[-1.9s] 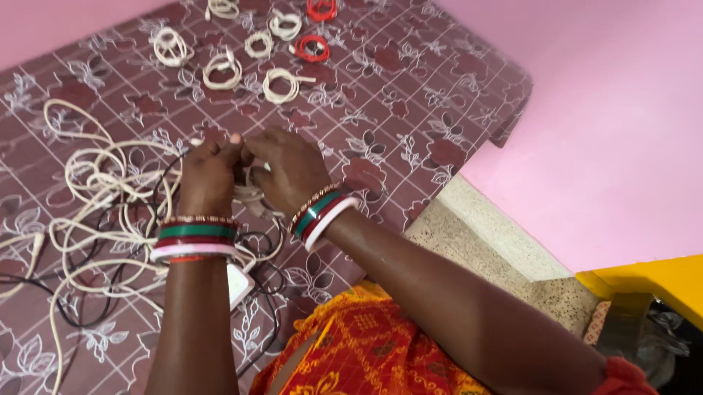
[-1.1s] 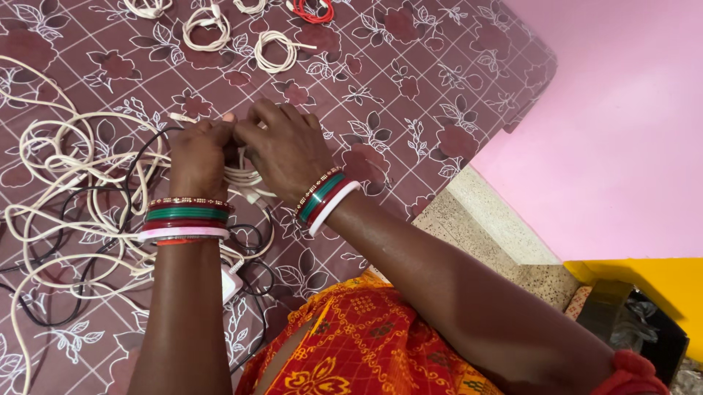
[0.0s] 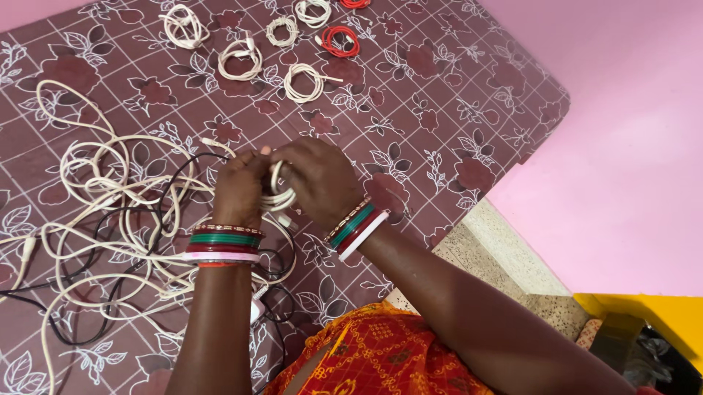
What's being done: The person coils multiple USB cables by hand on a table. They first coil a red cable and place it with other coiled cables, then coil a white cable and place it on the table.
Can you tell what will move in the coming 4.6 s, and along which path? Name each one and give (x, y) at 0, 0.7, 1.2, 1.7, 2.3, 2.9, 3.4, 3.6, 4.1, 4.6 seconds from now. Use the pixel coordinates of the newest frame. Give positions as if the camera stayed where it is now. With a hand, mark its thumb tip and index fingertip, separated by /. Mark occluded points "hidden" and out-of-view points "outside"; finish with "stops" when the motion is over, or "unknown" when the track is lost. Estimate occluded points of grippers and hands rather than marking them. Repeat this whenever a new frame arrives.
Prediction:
white USB cable: (275, 188) (289, 186) (305, 192) (306, 193) (278, 191) (286, 191) (277, 189) (283, 189) (281, 188) (274, 182)
left hand: (267, 149)/(273, 163) (275, 155)/(277, 156) (296, 162)/(303, 171) (298, 165)/(306, 172) (275, 165)/(282, 159) (275, 161)/(285, 156) (265, 160)/(274, 158) (272, 161)/(280, 160) (274, 162)/(278, 158) (260, 158)/(262, 159)
right hand: (283, 169)/(276, 153) (329, 130)/(315, 144) (324, 128)/(314, 144) (327, 127)/(325, 131) (302, 156)/(293, 143) (304, 151)/(294, 162) (314, 166)/(306, 158) (313, 162)/(310, 153) (307, 167)/(304, 160) (299, 179)/(291, 170)

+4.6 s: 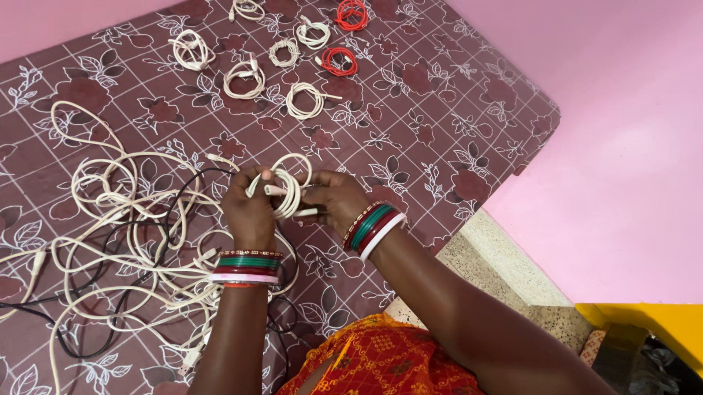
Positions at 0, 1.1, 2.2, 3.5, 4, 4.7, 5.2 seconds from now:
white USB cable: (280, 193) (268, 194) (294, 191) (307, 216) (310, 225) (296, 203) (280, 200)
left hand: (267, 171)/(268, 171) (258, 178)/(255, 178) (277, 197)/(272, 176) (302, 202)/(307, 195) (320, 218)/(318, 206) (296, 192)/(290, 178) (279, 191)/(266, 179)
right hand: (304, 190)/(296, 182) (285, 190)/(283, 177) (320, 142)/(305, 142) (318, 155)/(308, 146) (316, 167)/(316, 163) (308, 181)/(302, 193) (289, 218)/(281, 177)

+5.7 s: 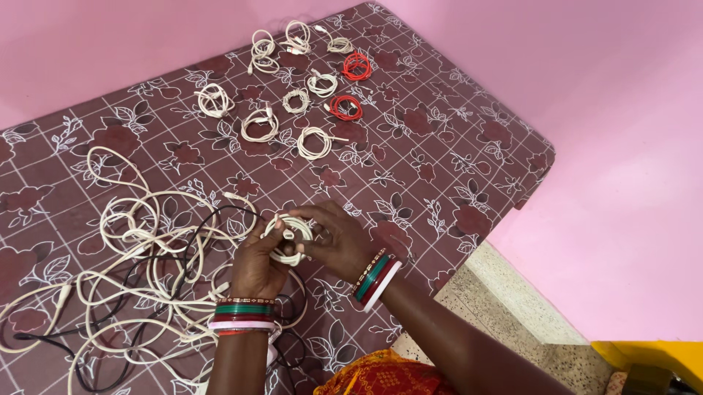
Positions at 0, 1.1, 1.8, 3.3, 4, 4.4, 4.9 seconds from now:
white USB cable: (289, 239) (293, 241) (306, 240) (302, 251) (308, 241) (303, 241) (302, 244)
left hand: (279, 222)/(282, 217) (293, 227)/(286, 219) (302, 230)/(294, 217) (296, 235)/(293, 234) (303, 235)/(298, 223) (295, 234)/(288, 221) (294, 235)/(290, 226)
right hand: (297, 248)/(292, 214) (311, 218)/(312, 229) (321, 217)/(315, 197) (303, 249)/(311, 239) (302, 238)/(315, 203) (308, 241)/(305, 218) (303, 234)/(299, 221)

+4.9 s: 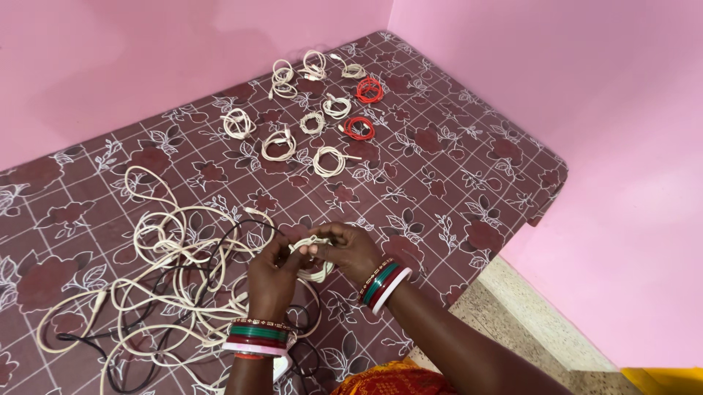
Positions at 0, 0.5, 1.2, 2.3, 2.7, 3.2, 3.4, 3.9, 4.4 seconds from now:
white USB cable: (313, 257) (315, 245) (322, 255) (317, 266) (327, 270) (327, 274) (324, 279) (332, 287) (343, 271)
left hand: (305, 248)/(302, 240) (299, 248)/(294, 233) (309, 257)/(306, 231) (304, 253)/(306, 245) (313, 257)/(317, 247) (312, 259)/(318, 250) (314, 260)/(318, 253) (325, 263)/(327, 259) (338, 250)/(338, 244)
right hand: (314, 247)/(310, 235) (330, 218)/(318, 218) (338, 215)/(325, 211) (337, 222)/(332, 218) (337, 219)/(332, 217) (345, 222)/(329, 224) (344, 228)/(331, 226) (354, 236)/(346, 237) (367, 226)/(362, 216)

